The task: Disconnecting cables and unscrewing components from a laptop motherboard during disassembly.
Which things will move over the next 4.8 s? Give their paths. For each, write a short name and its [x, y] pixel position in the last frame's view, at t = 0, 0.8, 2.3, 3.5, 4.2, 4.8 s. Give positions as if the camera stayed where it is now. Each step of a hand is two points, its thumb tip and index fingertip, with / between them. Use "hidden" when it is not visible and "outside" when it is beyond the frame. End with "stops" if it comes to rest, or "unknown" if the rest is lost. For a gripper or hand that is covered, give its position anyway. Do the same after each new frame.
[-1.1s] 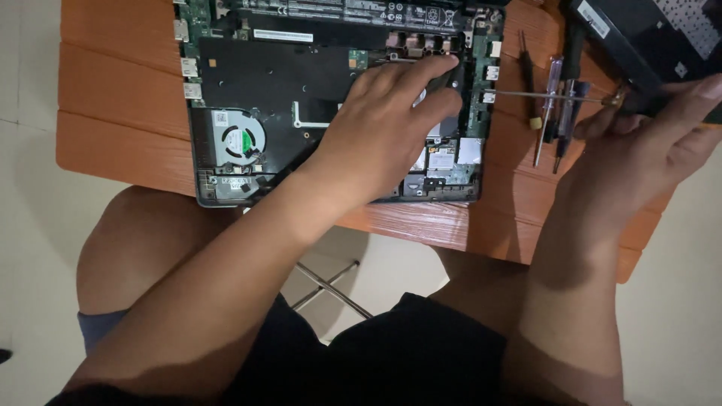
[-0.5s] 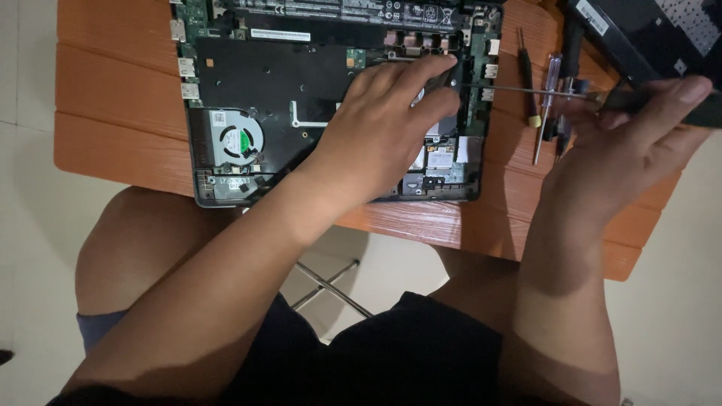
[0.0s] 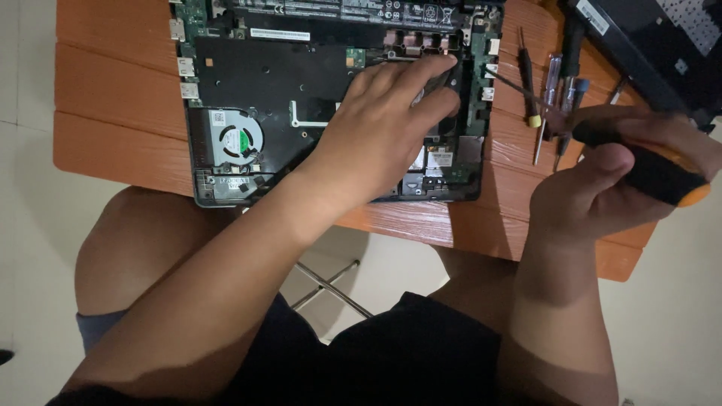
long screwdriver with black and orange handle: [591, 132] [593, 108] [615, 98] [598, 98] [618, 112] [627, 129]
left hand: [402, 125]/[446, 109] [399, 127]/[447, 111] [414, 120]/[441, 116] [422, 136]/[445, 112] [417, 132]/[444, 114] [415, 131]/[444, 115]
right hand: [619, 151]/[638, 130] [646, 126]/[641, 106] [695, 83]/[637, 97] [675, 79]/[632, 65] [715, 89]/[642, 109] [623, 122]/[667, 106]

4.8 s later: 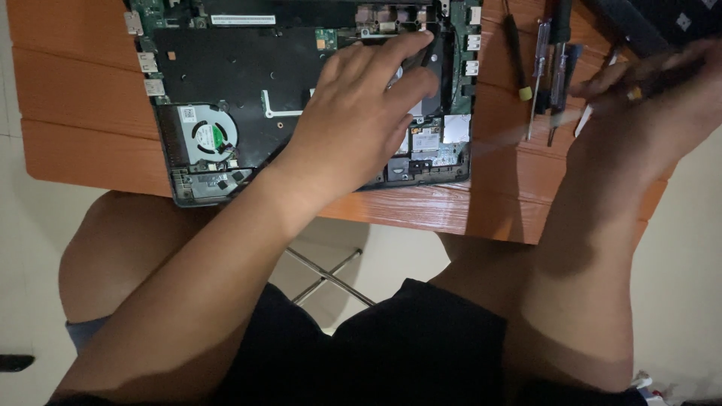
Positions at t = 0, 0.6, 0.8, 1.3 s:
long screwdriver with black and orange handle: [624, 96] [620, 70] [607, 67] [600, 68]
right hand: [619, 89]/[666, 67] [611, 81]/[650, 55] [696, 38]/[640, 52] [690, 36]/[635, 57]

